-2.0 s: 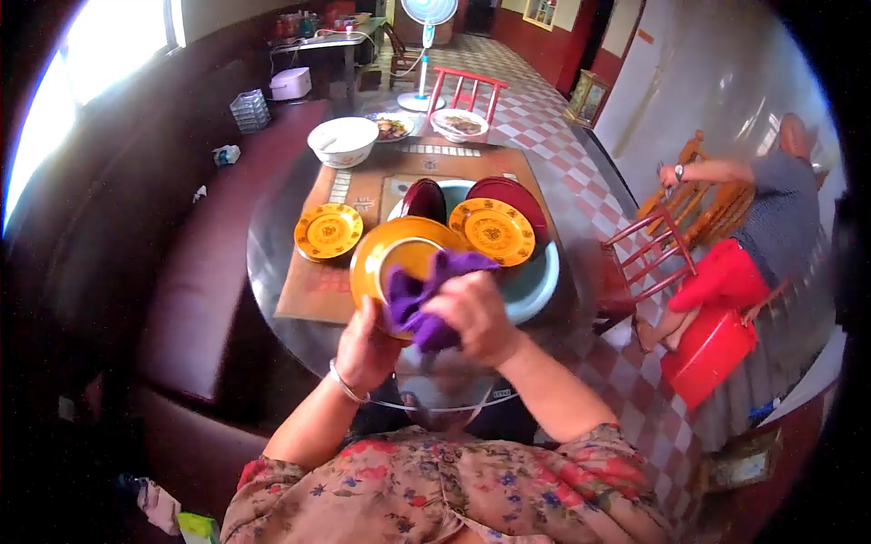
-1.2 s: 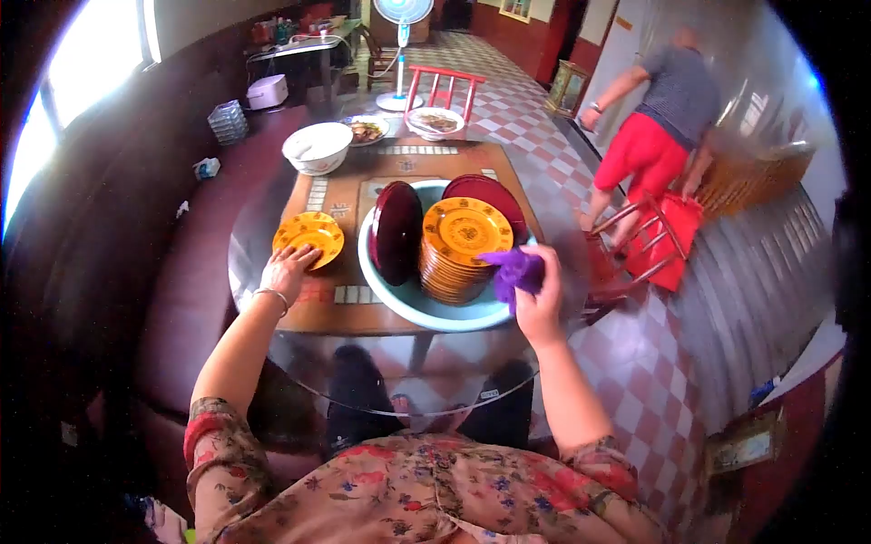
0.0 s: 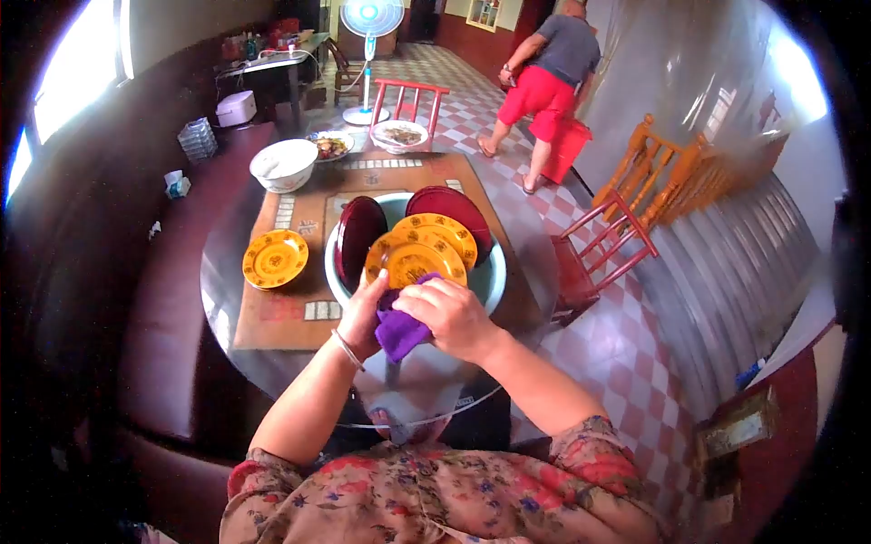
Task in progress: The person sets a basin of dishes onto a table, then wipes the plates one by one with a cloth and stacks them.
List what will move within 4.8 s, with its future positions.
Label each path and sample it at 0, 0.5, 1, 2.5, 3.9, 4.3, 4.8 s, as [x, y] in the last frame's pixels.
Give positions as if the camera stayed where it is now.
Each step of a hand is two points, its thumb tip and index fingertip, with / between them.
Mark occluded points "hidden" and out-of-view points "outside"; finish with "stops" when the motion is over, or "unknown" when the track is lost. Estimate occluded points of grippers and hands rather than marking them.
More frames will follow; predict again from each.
purple cloth: [401, 326] [383, 283] [420, 290] [360, 365] [504, 293] [496, 287] [469, 291]
yellow patterned plate: [415, 271] [417, 269] [411, 263] [391, 309] [420, 313] [414, 311] [392, 320]
left hand: [378, 266]/[399, 262] [371, 267]/[396, 258] [361, 269]/[385, 262] [387, 357]/[396, 333] [303, 463]/[303, 460] [302, 473]/[302, 472] [298, 485]/[299, 488]
right hand: [414, 320]/[400, 304] [388, 300]/[379, 267] [444, 291]/[425, 270] [371, 381]/[357, 359] [472, 303]/[459, 279] [467, 299]/[453, 273] [440, 304]/[430, 280]

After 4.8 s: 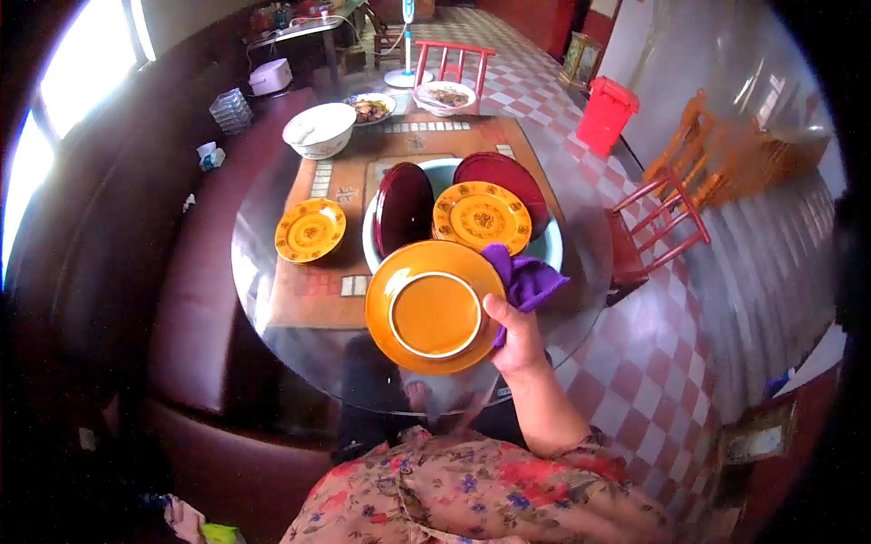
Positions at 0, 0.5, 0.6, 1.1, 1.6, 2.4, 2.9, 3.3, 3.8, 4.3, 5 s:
purple cloth: [524, 280] [550, 277] [543, 278] [484, 297] [414, 230] [460, 274] [533, 306] [470, 332] [500, 267] [560, 269] [483, 289]
yellow patterned plate: [434, 309] [455, 297] [448, 307] [488, 242] [437, 246] [450, 308] [491, 257] [447, 285] [457, 294] [466, 261] [451, 323]
left hand: [325, 464]/[326, 466] [315, 463]/[327, 467] [295, 408]/[337, 386] [431, 253]/[477, 249] [387, 271]/[436, 262] [416, 320]/[443, 309] [449, 273]/[492, 261] [387, 308]/[436, 288] [415, 306]/[450, 282] [457, 329]/[488, 297] [419, 337]/[432, 310]
right hand: [491, 296]/[480, 264] [514, 292]/[502, 258] [512, 294]/[494, 262] [471, 320]/[468, 277] [396, 276]/[410, 242] [469, 278]/[466, 241] [507, 339]/[529, 299] [462, 371]/[459, 345] [485, 286]/[517, 234] [510, 283]/[495, 254] [472, 340]/[474, 298]

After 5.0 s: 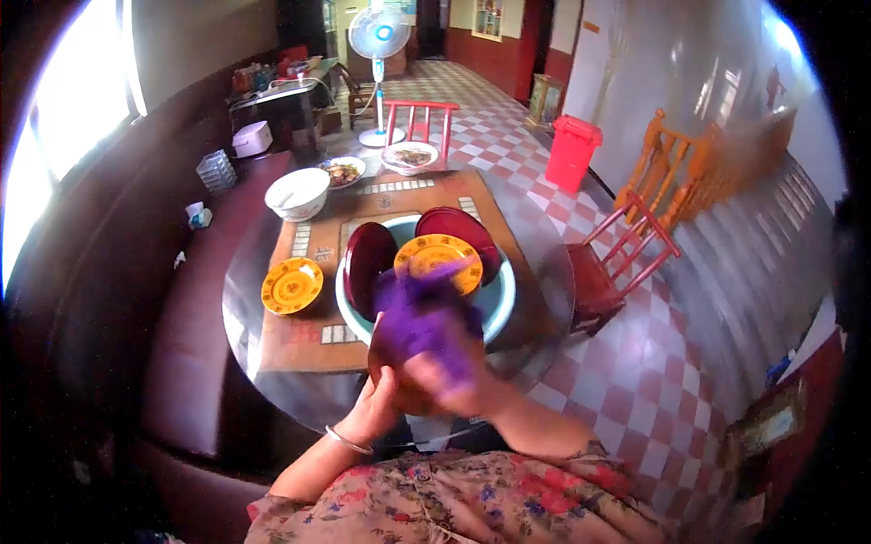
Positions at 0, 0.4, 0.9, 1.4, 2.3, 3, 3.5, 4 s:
purple cloth: [423, 318] [418, 300] [389, 334] [495, 335] [510, 343] [516, 346] [516, 326] [493, 316]
yellow patterned plate: [415, 358] [410, 365] [422, 371] [278, 300] [289, 284] stops
yellow patterned plate: [438, 262] [438, 262] [438, 262] [438, 262] [438, 262] [437, 267] [453, 329] [413, 344]
left hand: [382, 366]/[394, 346] [363, 367]/[388, 345] [373, 376]/[386, 346] [251, 297]/[259, 292] [371, 282]/[366, 249] [419, 298]/[428, 282] [424, 387]/[444, 359] [380, 377]/[391, 349]
right hand: [418, 360]/[417, 326] [426, 338]/[416, 301] [396, 393]/[377, 360] [499, 344]/[502, 326] [500, 349]/[510, 325] [513, 347]/[522, 331] [484, 336]/[466, 323] [495, 309]/[489, 296]

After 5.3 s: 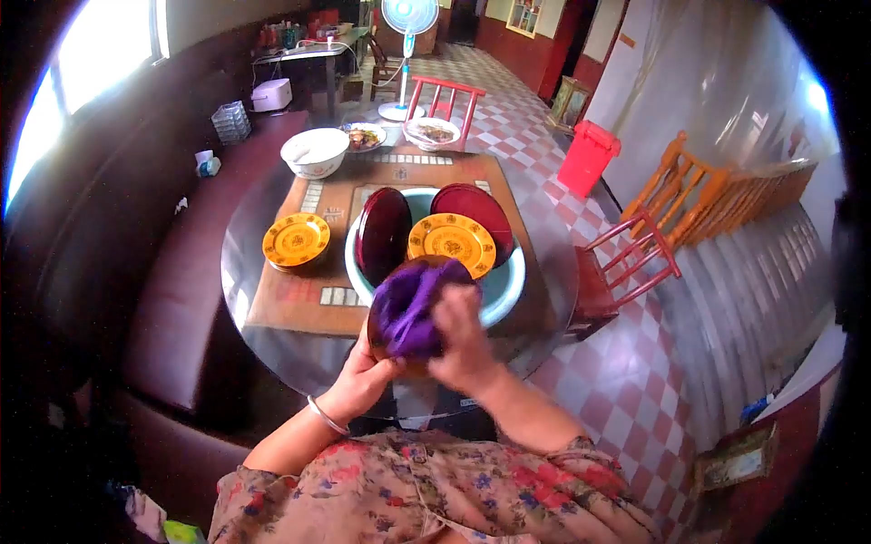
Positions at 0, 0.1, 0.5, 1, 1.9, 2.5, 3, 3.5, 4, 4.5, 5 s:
purple cloth: [415, 307] [395, 354] [398, 352] [446, 317] [440, 363] [414, 391] [507, 301] [446, 344] [389, 381] [407, 378] [459, 336]
yellow patterned plate: [421, 313] [420, 315] [420, 313] [414, 315] [381, 314] [392, 355] [441, 352] [434, 312] [423, 318] [413, 320] [401, 316]
left hand: [404, 360]/[400, 313] [404, 364]/[398, 314] [399, 363]/[395, 311] [404, 366]/[393, 306] [378, 318]/[394, 324] [406, 347]/[421, 331] [397, 336]/[435, 339] [425, 376]/[431, 346] [409, 384]/[417, 364] [406, 379]/[409, 353] [399, 370]/[403, 330]
right hand: [412, 346]/[424, 318] [405, 363]/[407, 342] [408, 361]/[404, 331] [441, 330]/[449, 303] [410, 384]/[422, 354] [398, 384]/[407, 361] [474, 314]/[484, 282] [426, 356]/[420, 328] [387, 383]/[382, 357] [410, 380]/[406, 363] [448, 338]/[458, 317]

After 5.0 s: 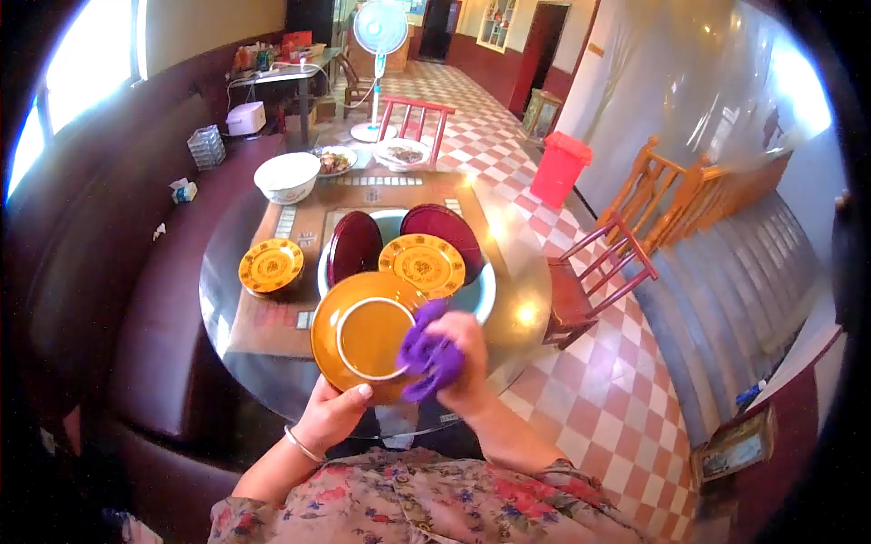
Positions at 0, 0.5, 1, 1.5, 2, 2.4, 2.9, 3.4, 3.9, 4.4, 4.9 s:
purple cloth: [429, 354] [439, 308] [409, 344] [457, 324] [513, 332] [495, 329] [511, 319] [445, 304] [450, 306] [407, 288] [390, 274]
yellow patterned plate: [372, 337] [393, 353] [396, 355] [324, 300] [270, 266] stops
yellow patterned plate: [422, 265] [422, 265] [422, 265] [422, 265] [422, 265] [422, 265] [422, 265] [421, 266] [435, 263] [409, 283] [409, 282]
left hand: [372, 389]/[375, 351] [385, 406]/[390, 377] [390, 409]/[395, 379] [321, 349]/[316, 311] [257, 290]/[265, 274] [263, 294]/[273, 275] [296, 311]/[304, 279] [403, 270]/[377, 248] [411, 286]/[396, 237] [403, 311]/[398, 270] [408, 317]/[404, 272]
right hand: [418, 356]/[427, 335] [415, 325]/[429, 298] [395, 356]/[401, 335] [451, 322]/[456, 304] [518, 326]/[515, 312] [502, 321]/[503, 306] [510, 310]/[524, 294] [452, 321]/[449, 290] [453, 316]/[455, 289] [406, 314]/[406, 270] [396, 280]/[388, 251]

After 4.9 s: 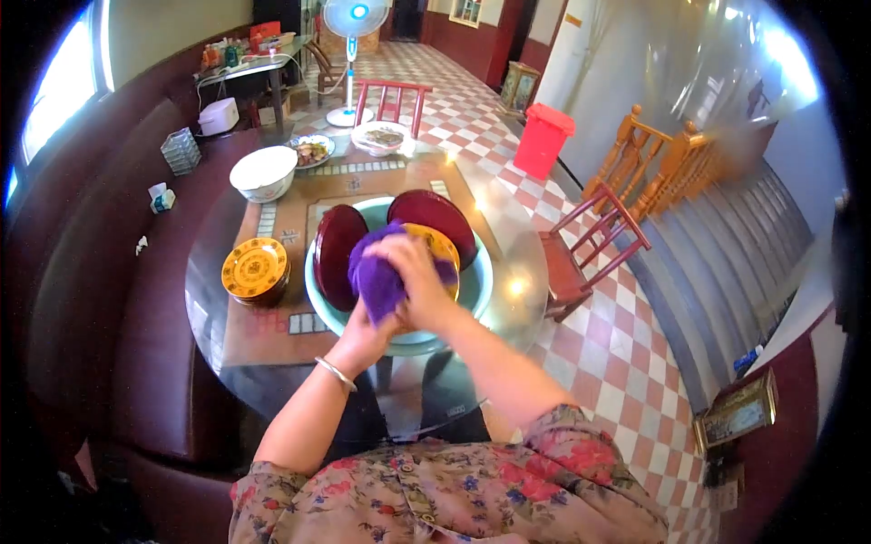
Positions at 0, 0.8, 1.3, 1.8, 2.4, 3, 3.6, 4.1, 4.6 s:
purple cloth: [382, 273] [410, 273] [496, 267] [516, 253] [407, 241] [392, 284] [432, 276] [436, 278] [470, 266]
yellow patterned plate: [404, 279] [416, 286] [413, 282] [441, 278] [377, 270] [366, 267] [284, 263] [249, 273] [257, 264]
left hand: [406, 316]/[397, 268] [372, 283]/[389, 267] [365, 281]/[382, 265] [419, 329]/[433, 278] [401, 313]/[397, 285] [356, 291]/[386, 280] [267, 301]/[268, 267] [262, 304]/[271, 280] [342, 276]/[350, 242]
right hand: [390, 279]/[379, 249] [406, 295]/[397, 256] [478, 273]/[472, 255] [470, 274]/[476, 237] [401, 272]/[399, 232] [386, 302]/[389, 269] [440, 286]/[439, 255] [443, 286]/[442, 257] [468, 268]/[483, 245]

